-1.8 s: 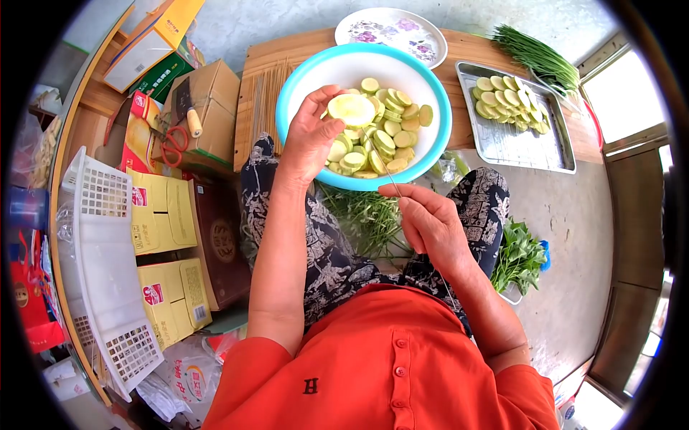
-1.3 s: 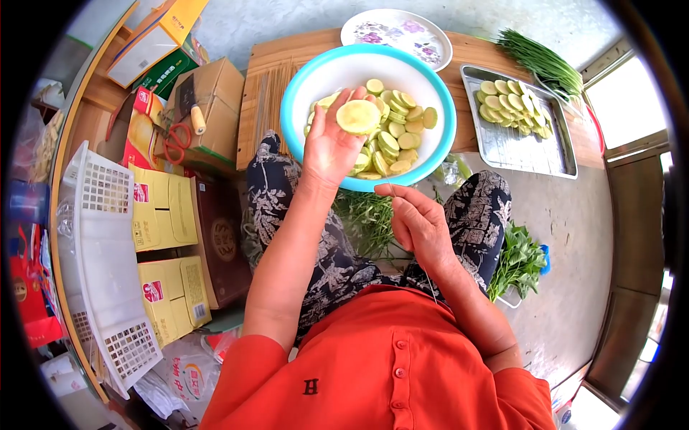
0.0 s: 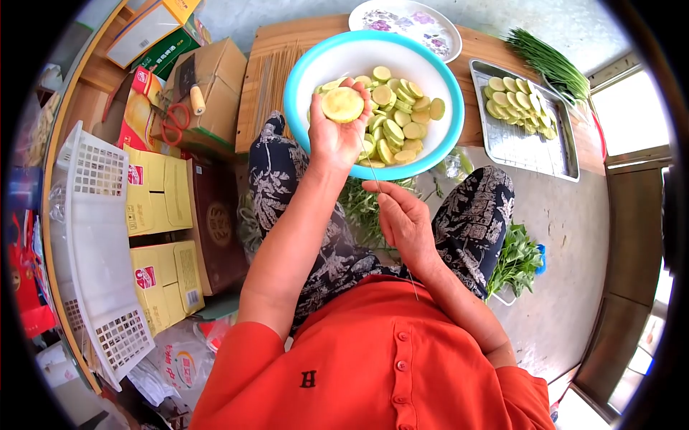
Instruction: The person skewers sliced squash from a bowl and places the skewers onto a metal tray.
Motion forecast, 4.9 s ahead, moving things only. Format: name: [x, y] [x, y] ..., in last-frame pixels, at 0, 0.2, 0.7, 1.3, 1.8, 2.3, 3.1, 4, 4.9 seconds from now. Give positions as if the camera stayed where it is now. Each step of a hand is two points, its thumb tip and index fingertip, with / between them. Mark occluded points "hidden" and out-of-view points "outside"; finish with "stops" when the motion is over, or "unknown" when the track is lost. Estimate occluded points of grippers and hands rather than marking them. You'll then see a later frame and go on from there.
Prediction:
thin skewer: [380, 193] [382, 192] [387, 185] [390, 168] [444, 173] [442, 183] [459, 198] [425, 199] hidden
round squash slice: [342, 104] [346, 105] [366, 114] [382, 122] [438, 144] [441, 158] [462, 172] [411, 156] hidden
round squash slice: hidden hidden [343, 95] hidden hidden hidden hidden [380, 95] [380, 93]
left hand: [316, 94]/[351, 80] [322, 94]/[357, 82] [342, 95]/[380, 89] [357, 100]/[398, 97] [238, 71]/[261, 60] [249, 100]/[253, 97] [342, 105]/[355, 94] [360, 86]/[382, 82] [364, 93]/[377, 80]
right hand: [383, 197]/[367, 189] [385, 194]/[368, 186] [388, 177]/[370, 171] [390, 159]/[376, 152] [442, 180]/[431, 170] [443, 194]/[433, 183] [456, 209]/[451, 192] [431, 201]/[409, 192] unknown

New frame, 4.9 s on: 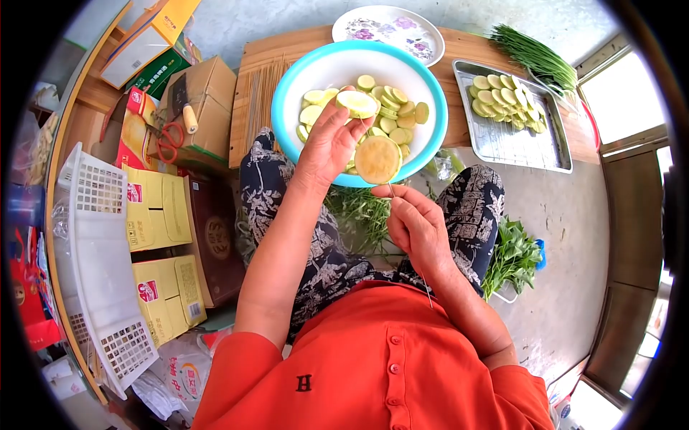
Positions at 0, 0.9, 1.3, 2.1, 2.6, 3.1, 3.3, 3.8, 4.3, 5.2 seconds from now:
thin skewer: hidden hidden [381, 193] [378, 189] [376, 187] [380, 192] [378, 192] [378, 189] [380, 187] [527, 150]
round squash slice: hidden hidden [364, 150] [361, 152] [359, 154] [362, 155] [361, 155] [365, 161] [369, 163] [525, 121]
round squash slice: [357, 103] [354, 109] [351, 108] [344, 115] [339, 118] [345, 118] [344, 118] [350, 121] [356, 120] [517, 93]
left hand: [341, 104]/[355, 90] [325, 101]/[354, 93] [325, 101]/[356, 92] [322, 107]/[353, 96] [315, 107]/[348, 101] [318, 108]/[360, 102] [318, 108]/[358, 103] [325, 110]/[365, 108] [325, 107]/[370, 102] [276, 97]/[280, 87]

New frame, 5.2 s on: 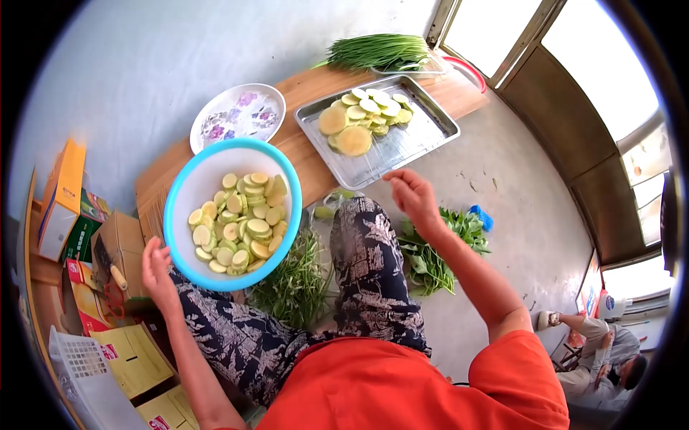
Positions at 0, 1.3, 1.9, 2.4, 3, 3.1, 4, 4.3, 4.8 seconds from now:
thin skewer: hidden hidden hidden hidden hidden hidden hidden [155, 260] [251, 239]
left hand: [154, 251]/[156, 238] [154, 255]/[156, 247] [144, 270]/[149, 271] [165, 274]/[167, 274] [166, 275]/[166, 274] [166, 275]/[166, 274] [172, 273]/[172, 276] [166, 272]/[168, 276] [224, 263]/[224, 262]
right hand: [393, 181]/[384, 180] [433, 120]/[424, 120] [336, 205]/[342, 216] [327, 209]/[334, 217] [327, 209]/[334, 217] [327, 209]/[334, 217] [327, 211]/[334, 217] [326, 211]/[333, 217] [290, 226]/[282, 222]

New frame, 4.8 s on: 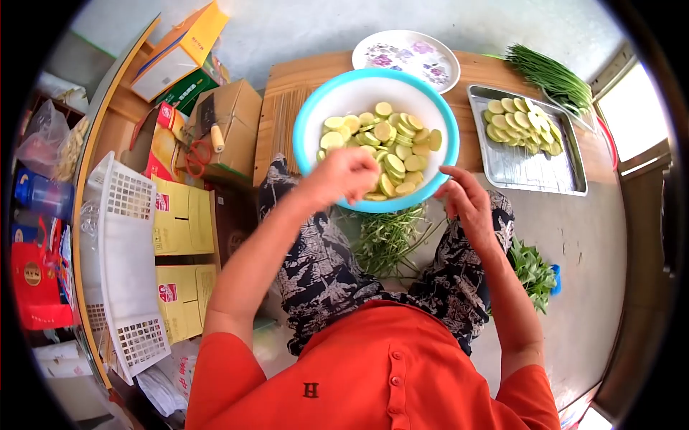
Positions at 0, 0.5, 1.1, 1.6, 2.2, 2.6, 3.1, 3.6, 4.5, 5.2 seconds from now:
thin skewer: [415, 172] [455, 219] [462, 207] [459, 204] [406, 221] [394, 214] [392, 212] [389, 212] [375, 195] [372, 182]
round squash slice: hidden hidden hidden hidden [346, 119] [341, 119] [344, 120] [342, 121] [346, 127] [360, 139]
left hand: [373, 178]/[372, 177] [373, 153]/[370, 150] [403, 174]/[395, 157] [399, 161]/[388, 155] [323, 110]/[358, 117] [317, 111]/[353, 115] [319, 112]/[357, 114] [317, 112]/[356, 114] [321, 115]/[360, 116] [331, 121]/[376, 123]
right hand: [454, 183]/[444, 174] [469, 196]/[458, 194] [462, 198]/[448, 192] [460, 201]/[447, 197] [407, 222]/[393, 214] [395, 212]/[380, 207] [393, 212]/[378, 206] [389, 212]/[374, 206] [377, 198]/[361, 194] [374, 181]/[358, 176]

